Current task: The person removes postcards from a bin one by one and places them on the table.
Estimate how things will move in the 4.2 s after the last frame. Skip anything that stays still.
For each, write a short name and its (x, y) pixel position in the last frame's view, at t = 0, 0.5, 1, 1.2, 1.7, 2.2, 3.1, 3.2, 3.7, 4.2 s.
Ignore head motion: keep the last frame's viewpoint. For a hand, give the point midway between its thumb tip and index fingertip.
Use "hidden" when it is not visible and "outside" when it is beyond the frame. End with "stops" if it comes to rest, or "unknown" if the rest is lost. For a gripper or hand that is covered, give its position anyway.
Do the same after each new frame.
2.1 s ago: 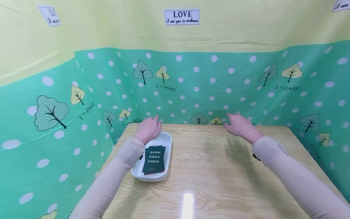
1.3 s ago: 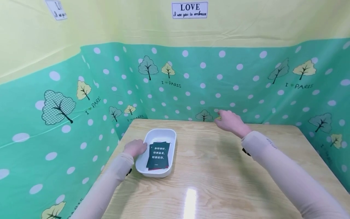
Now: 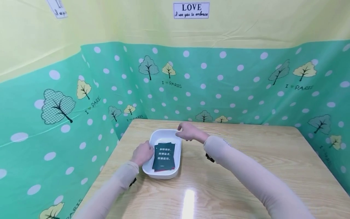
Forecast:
dark green postcard with three bold text lines: (164, 156) (164, 156) (164, 156) (166, 157) (165, 156) (163, 156) (165, 153) (165, 153) (170, 148) (176, 140)
right hand: (175, 133) (167, 142) (165, 149) (165, 153) (167, 150) (166, 151) (166, 150) (166, 150) (170, 146) (177, 137)

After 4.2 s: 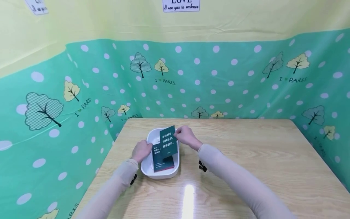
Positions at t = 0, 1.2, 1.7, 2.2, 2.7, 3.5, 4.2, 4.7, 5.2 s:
dark green postcard with three bold text lines: (168, 142) (195, 136) (197, 138) (197, 138) (196, 138) (193, 135) stops
right hand: (172, 136) (201, 131) (204, 134) (202, 138) (199, 148) (195, 145) stops

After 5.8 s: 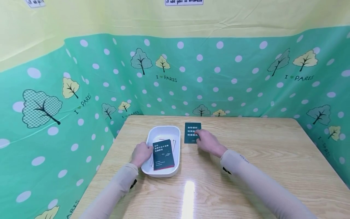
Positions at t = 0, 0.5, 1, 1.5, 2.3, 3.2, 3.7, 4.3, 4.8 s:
right hand: (195, 137) (190, 132) (180, 125) (167, 127) (161, 140) (158, 143) (157, 146) (155, 147) (160, 143)

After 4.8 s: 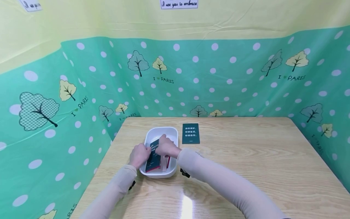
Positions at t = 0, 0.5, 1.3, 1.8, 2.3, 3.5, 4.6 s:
dark green postcard with heading and small print: (154, 155) (155, 154) (156, 153) (157, 151) (160, 147) (172, 135) (187, 128)
right hand: (158, 144) (159, 146) (159, 152) (158, 149) (162, 145) (177, 135) (194, 128)

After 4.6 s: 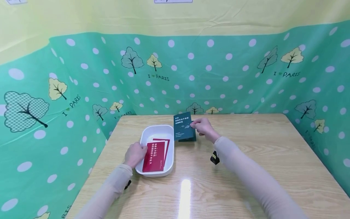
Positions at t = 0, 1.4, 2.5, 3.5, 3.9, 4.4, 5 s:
dark green postcard with heading and small print: (183, 126) (197, 129) stops
right hand: (190, 126) (204, 129) (205, 130) stops

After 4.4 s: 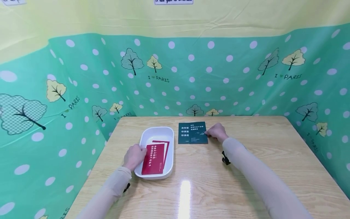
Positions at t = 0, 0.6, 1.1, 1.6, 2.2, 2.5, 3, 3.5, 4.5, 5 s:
right hand: (205, 134) (205, 134) (206, 134) (206, 135) (206, 131) (205, 127) (198, 122) (188, 119) (162, 130) (155, 142)

